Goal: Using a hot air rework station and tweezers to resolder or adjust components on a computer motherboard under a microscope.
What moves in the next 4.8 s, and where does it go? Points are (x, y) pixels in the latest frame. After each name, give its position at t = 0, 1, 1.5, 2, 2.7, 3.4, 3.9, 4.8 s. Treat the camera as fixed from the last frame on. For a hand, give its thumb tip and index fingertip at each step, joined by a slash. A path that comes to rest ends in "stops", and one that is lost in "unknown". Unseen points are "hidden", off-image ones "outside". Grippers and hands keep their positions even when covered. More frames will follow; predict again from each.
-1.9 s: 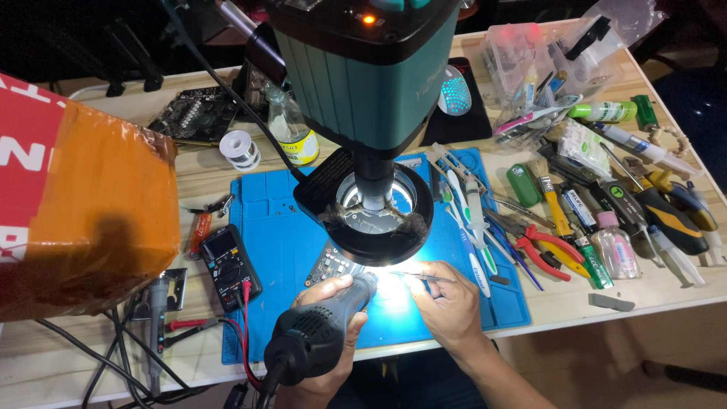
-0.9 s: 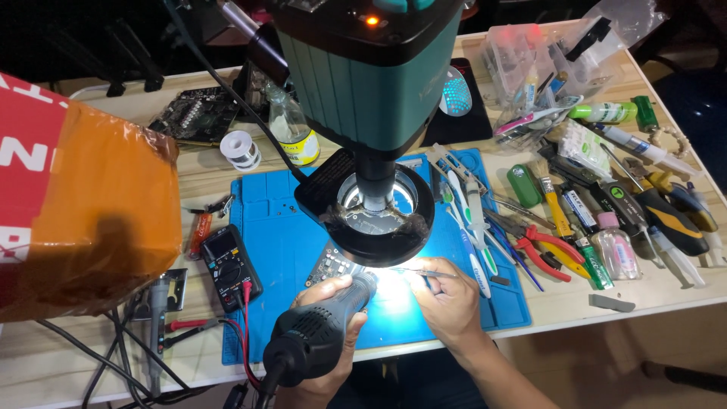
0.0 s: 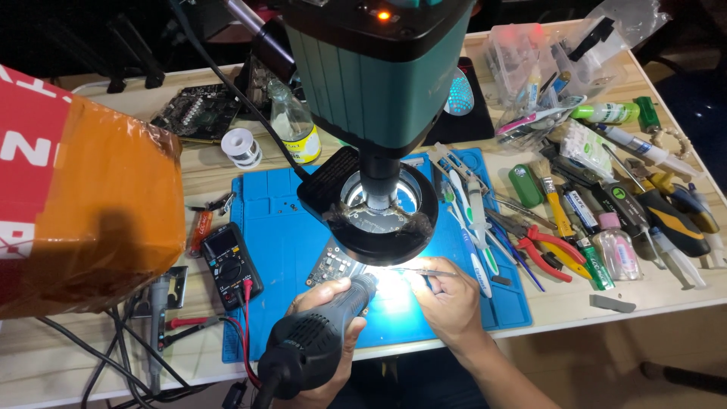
right hand: (423, 273)/(435, 294) (418, 273)/(421, 285) (417, 273)/(420, 284) (422, 277)/(419, 279) (420, 277)/(415, 270) (423, 276)/(439, 297) (421, 275)/(418, 281) (417, 273)/(412, 271)

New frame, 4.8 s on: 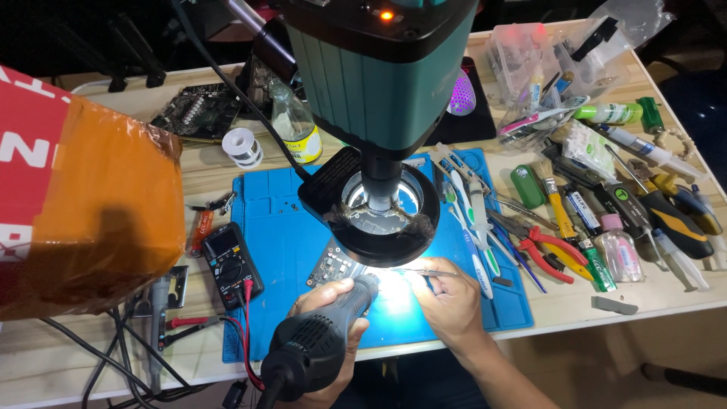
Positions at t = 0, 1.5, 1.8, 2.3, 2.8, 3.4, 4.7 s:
black hot air gun handpiece: (318, 334) (305, 367) (306, 359) (316, 339) stops
left hand: (366, 323)/(338, 291) (360, 339)/(325, 304) (355, 332)/(330, 295) (361, 328)/(333, 295) stops

